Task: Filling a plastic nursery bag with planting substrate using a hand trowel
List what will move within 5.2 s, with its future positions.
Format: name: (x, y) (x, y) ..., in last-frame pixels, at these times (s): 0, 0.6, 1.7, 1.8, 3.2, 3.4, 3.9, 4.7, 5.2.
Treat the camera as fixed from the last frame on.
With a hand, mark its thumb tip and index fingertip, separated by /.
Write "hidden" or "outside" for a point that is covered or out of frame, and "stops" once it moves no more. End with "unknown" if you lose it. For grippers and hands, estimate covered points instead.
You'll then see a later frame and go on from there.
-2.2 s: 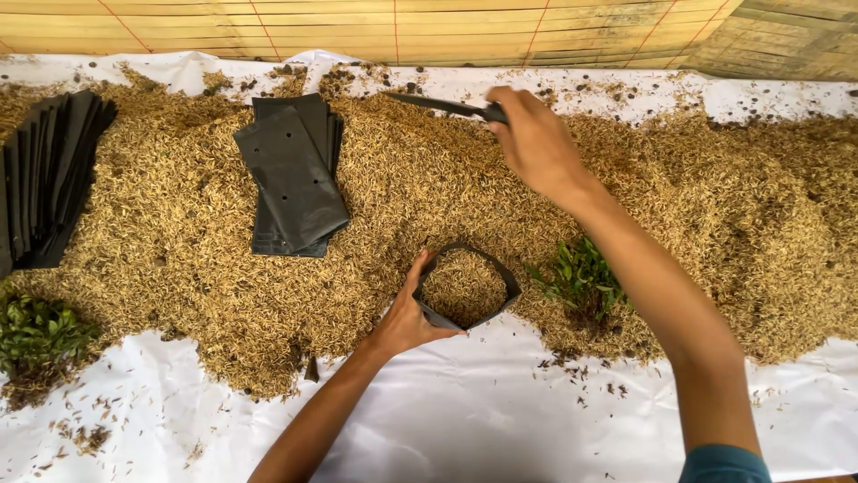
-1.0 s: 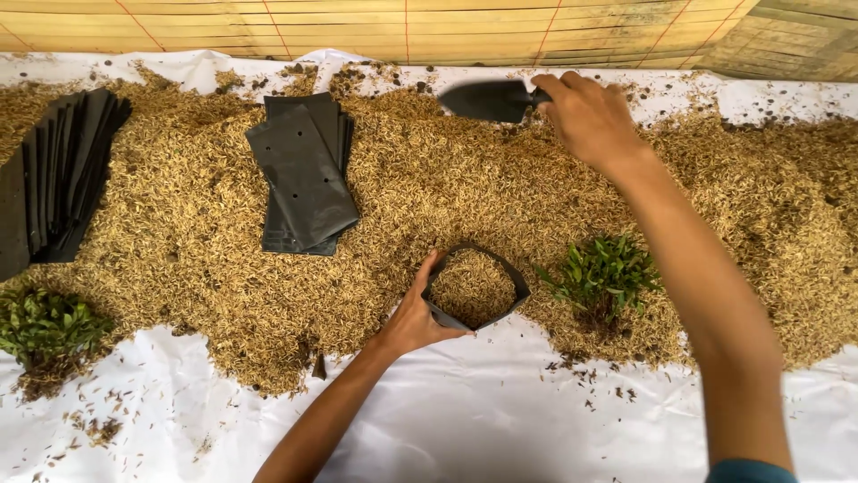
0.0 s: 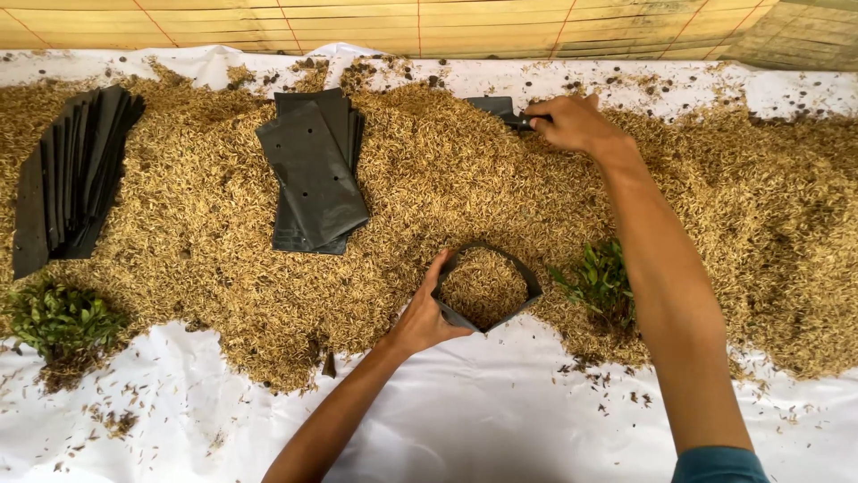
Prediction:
black hand trowel: (499, 110) (560, 112) (570, 127) (565, 135) (519, 262) (535, 236) (590, 293) (557, 300) (526, 320)
right hand: (532, 130)/(525, 120) (588, 137)/(589, 125) (601, 147)/(605, 142) (598, 158)/(601, 150) (558, 263)/(559, 236) (578, 251)/(569, 230) (540, 283)/(526, 267) (528, 290)/(532, 295) (495, 305)/(499, 303)

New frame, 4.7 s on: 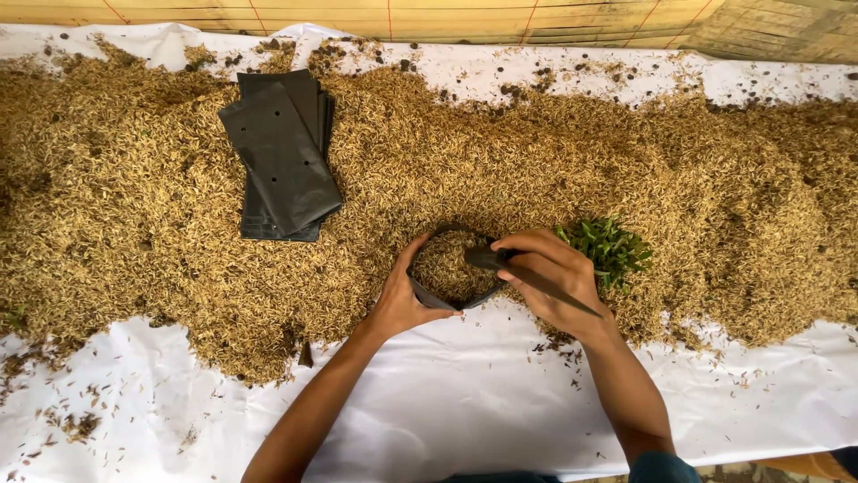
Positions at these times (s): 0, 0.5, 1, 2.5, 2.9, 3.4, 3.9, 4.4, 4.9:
black hand trowel: (531, 279) (501, 299) (519, 282) (531, 282) (515, 296) (537, 298) (556, 292) (555, 296) (553, 314)
right hand: (503, 270)/(506, 275) (471, 286)/(474, 284) (499, 277)/(497, 278) (510, 282)/(512, 285) (492, 300)/(493, 297) (517, 296)/(507, 288) (533, 288)/(524, 283) (535, 295)/(526, 287) (534, 311)/(518, 298)

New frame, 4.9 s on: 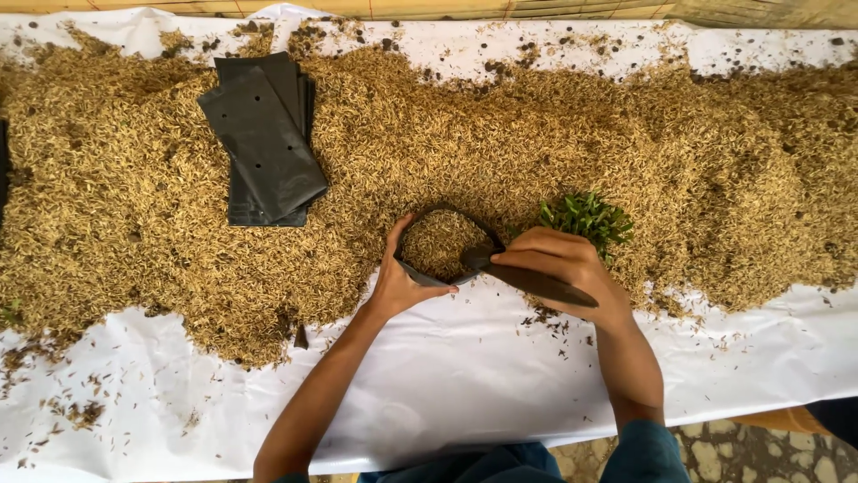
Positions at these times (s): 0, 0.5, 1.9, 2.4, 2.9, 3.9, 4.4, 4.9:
black hand trowel: (531, 280) (512, 291) (502, 284) (517, 284) (511, 271) (508, 305) (516, 310) (538, 311)
right hand: (513, 278)/(498, 267) (492, 286)/(475, 272) (477, 269)/(472, 256) (504, 280)/(483, 264) (499, 259)/(484, 255) (485, 292)/(476, 283) (493, 295)/(484, 291) (524, 309)/(502, 291)

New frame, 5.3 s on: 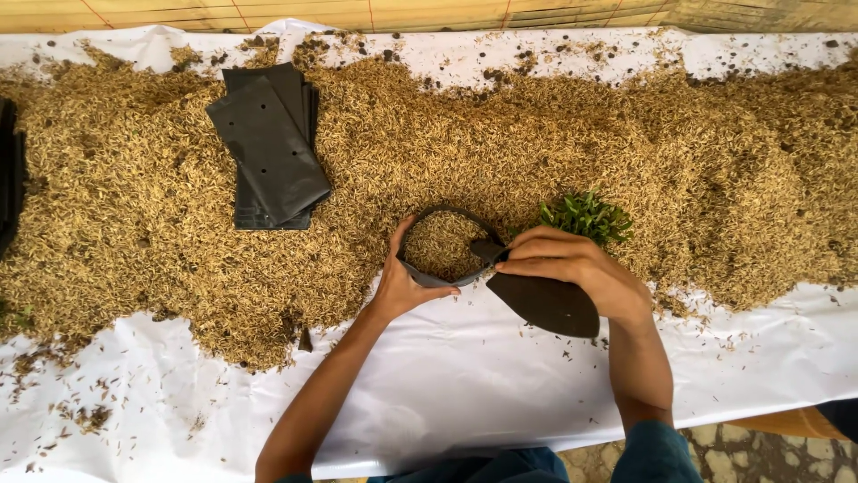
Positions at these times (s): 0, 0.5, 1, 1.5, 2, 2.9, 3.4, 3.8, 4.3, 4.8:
black hand trowel: (536, 295) (528, 275) (505, 288) (496, 300) (515, 294) (499, 248) (525, 79) (539, 90) (504, 84) (517, 84)
right hand: (521, 295)/(501, 272) (509, 267)/(493, 250) (481, 271)/(469, 258) (470, 283)/(455, 275) (489, 281)/(478, 276) (468, 262)/(468, 241) (572, 107)/(563, 79) (590, 102)/(585, 93) (539, 107)/(524, 81) (545, 97)/(542, 80)

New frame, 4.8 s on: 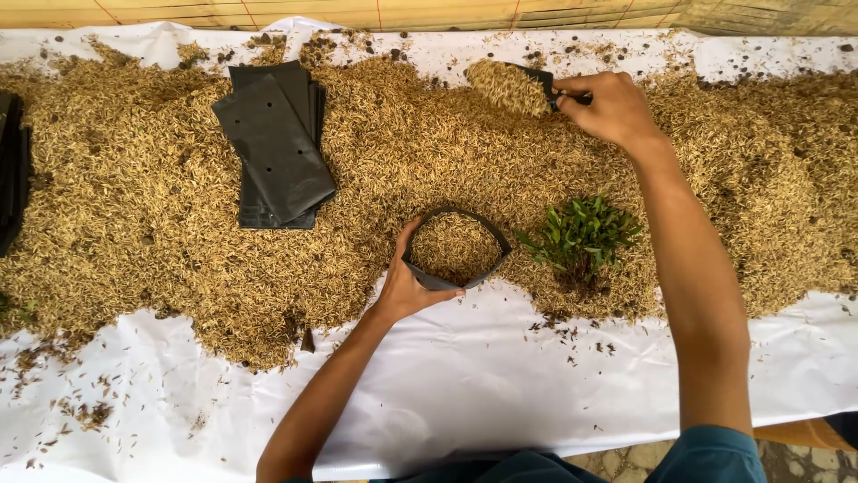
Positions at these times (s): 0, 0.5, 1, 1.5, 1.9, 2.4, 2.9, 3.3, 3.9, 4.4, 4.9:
black hand trowel: (528, 89) (497, 210) (471, 226) (516, 210) (536, 248) (523, 263) (534, 260) (509, 269) (488, 284) (515, 261) (536, 259)
right hand: (556, 102)/(553, 85) (542, 216)/(528, 196) (511, 231)/(499, 214) (548, 231)/(543, 213) (491, 248)/(491, 228) (488, 256)/(493, 265) (506, 249)/(505, 260) (481, 256)/(482, 259) (469, 280)/(465, 265) (492, 253)/(490, 255) (512, 258)/(514, 258)

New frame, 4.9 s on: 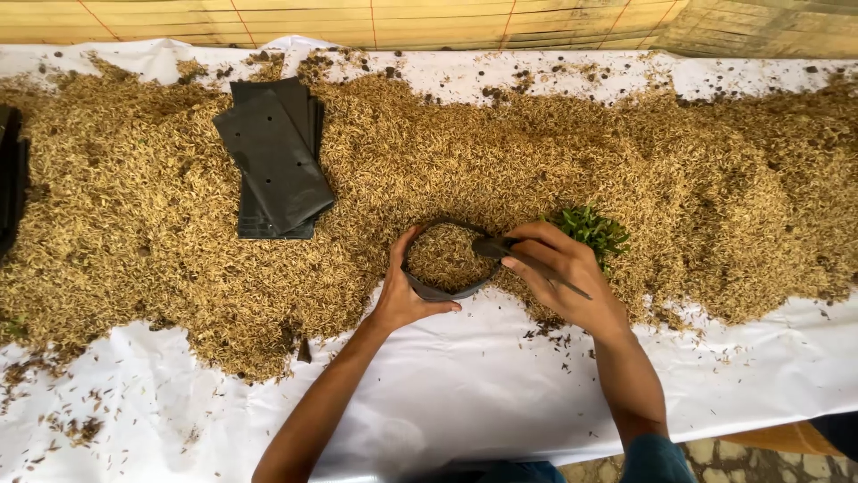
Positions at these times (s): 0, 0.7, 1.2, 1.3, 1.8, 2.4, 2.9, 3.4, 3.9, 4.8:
black hand trowel: (531, 264) (516, 280) (536, 271) (528, 264) (499, 291) (516, 273) (522, 270) (505, 285) (495, 287) (509, 104)
right hand: (509, 263)/(510, 263) (494, 279)/(496, 278) (509, 269)/(510, 272) (506, 267)/(505, 267) (471, 286)/(473, 286) (491, 263)/(492, 267) (498, 260)/(501, 264) (477, 278)/(480, 280) (468, 279)/(471, 276) (562, 120)/(555, 87)

